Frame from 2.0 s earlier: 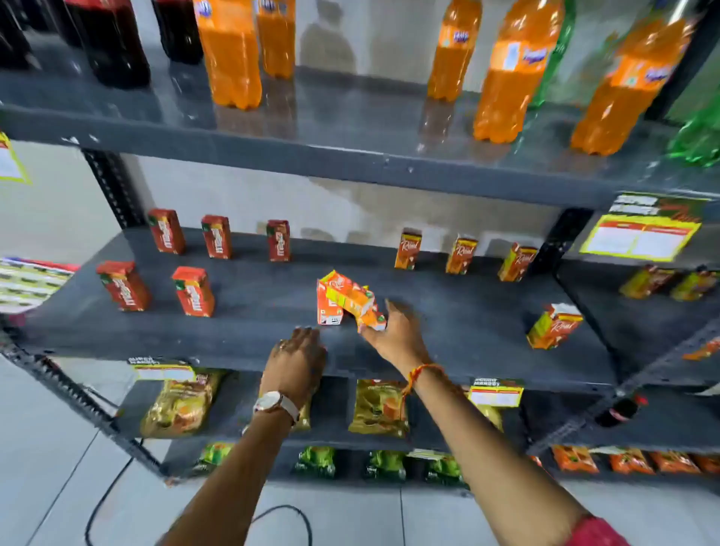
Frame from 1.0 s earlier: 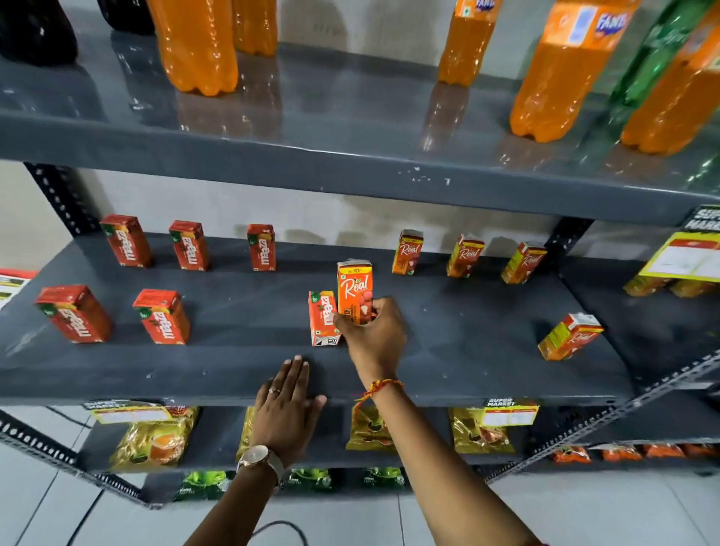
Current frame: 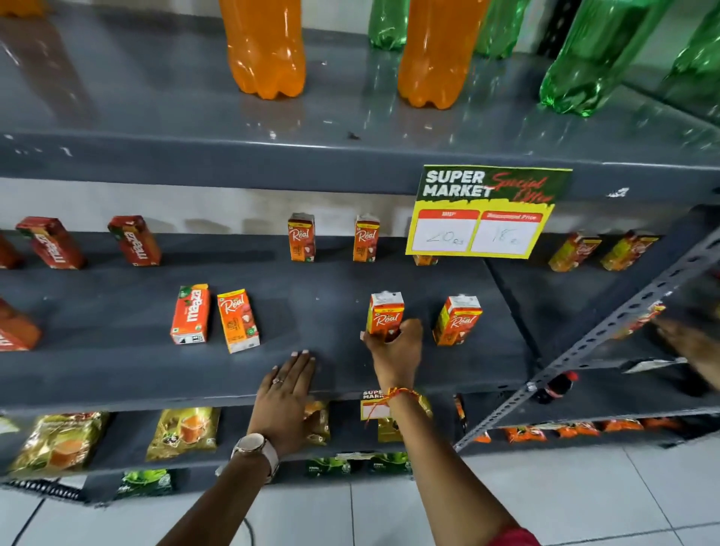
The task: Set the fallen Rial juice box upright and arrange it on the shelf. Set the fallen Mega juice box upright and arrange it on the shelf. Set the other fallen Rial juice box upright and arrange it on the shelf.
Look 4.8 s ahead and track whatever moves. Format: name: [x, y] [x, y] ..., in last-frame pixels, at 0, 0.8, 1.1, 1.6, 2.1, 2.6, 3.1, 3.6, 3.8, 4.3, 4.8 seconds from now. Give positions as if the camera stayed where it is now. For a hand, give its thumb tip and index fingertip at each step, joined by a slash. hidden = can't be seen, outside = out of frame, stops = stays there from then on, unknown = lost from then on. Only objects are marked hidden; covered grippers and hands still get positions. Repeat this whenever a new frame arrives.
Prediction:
red Maaza juice box: [190, 313] [190, 313] [190, 313] [183, 309] [140, 286] [75, 314] [77, 319] stops
orange Real juice box: [237, 320] [237, 320] [237, 320] [237, 320] [237, 320] [237, 320] [237, 320] [228, 309] [226, 320] [214, 288] [260, 302]
left hand: [308, 435]/[309, 368] [238, 376]/[227, 363] [126, 367]/[127, 363] [109, 378]/[116, 364] [93, 373]/[109, 372] [19, 386]/[48, 379] [19, 388]/[52, 376] [118, 392]/[138, 387] [189, 375]/[192, 369] [192, 371]/[194, 373] [220, 377]/[208, 364]
right hand: [361, 332]/[391, 330] [266, 357]/[291, 353] [179, 319]/[225, 320] [157, 317]/[182, 316] [97, 303]/[140, 302] [37, 333]/[82, 323] [41, 338]/[88, 325] [179, 323]/[234, 317] [201, 331]/[220, 341] [180, 314]/[209, 310] [227, 326]/[258, 318]

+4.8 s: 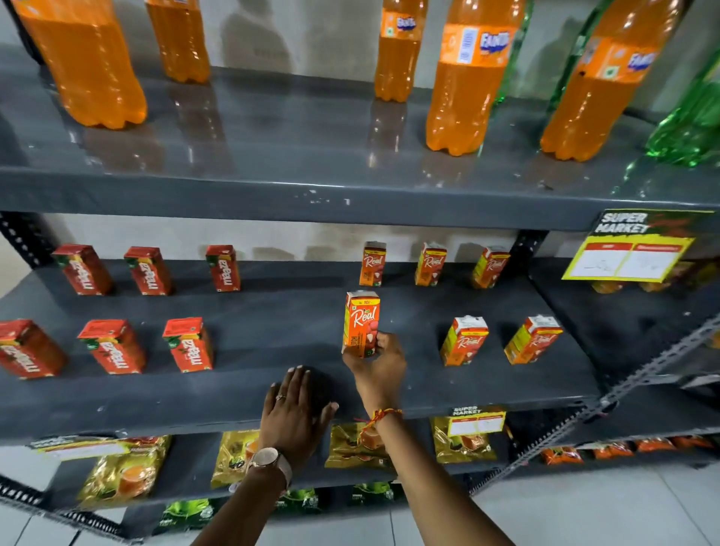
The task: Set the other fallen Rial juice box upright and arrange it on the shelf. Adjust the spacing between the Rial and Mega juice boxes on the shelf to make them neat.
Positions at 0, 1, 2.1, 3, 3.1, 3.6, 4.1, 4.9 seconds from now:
orange Real juice box: [361, 323] [391, 338] [391, 338] [391, 336] [393, 334] [393, 337] [386, 339] [386, 339]
left hand: [331, 394]/[303, 384] [385, 406]/[354, 387] [460, 356]/[445, 337] [392, 354]/[376, 336] [394, 352]/[377, 334] [395, 356]/[379, 336] [214, 399]/[203, 382] [123, 363]/[118, 338]
right hand: [341, 346]/[361, 339] [383, 366]/[406, 358] [515, 355]/[527, 343] [451, 356]/[459, 345] [452, 356]/[461, 344] [451, 357]/[459, 343] [299, 384]/[314, 365] [198, 362]/[208, 344]

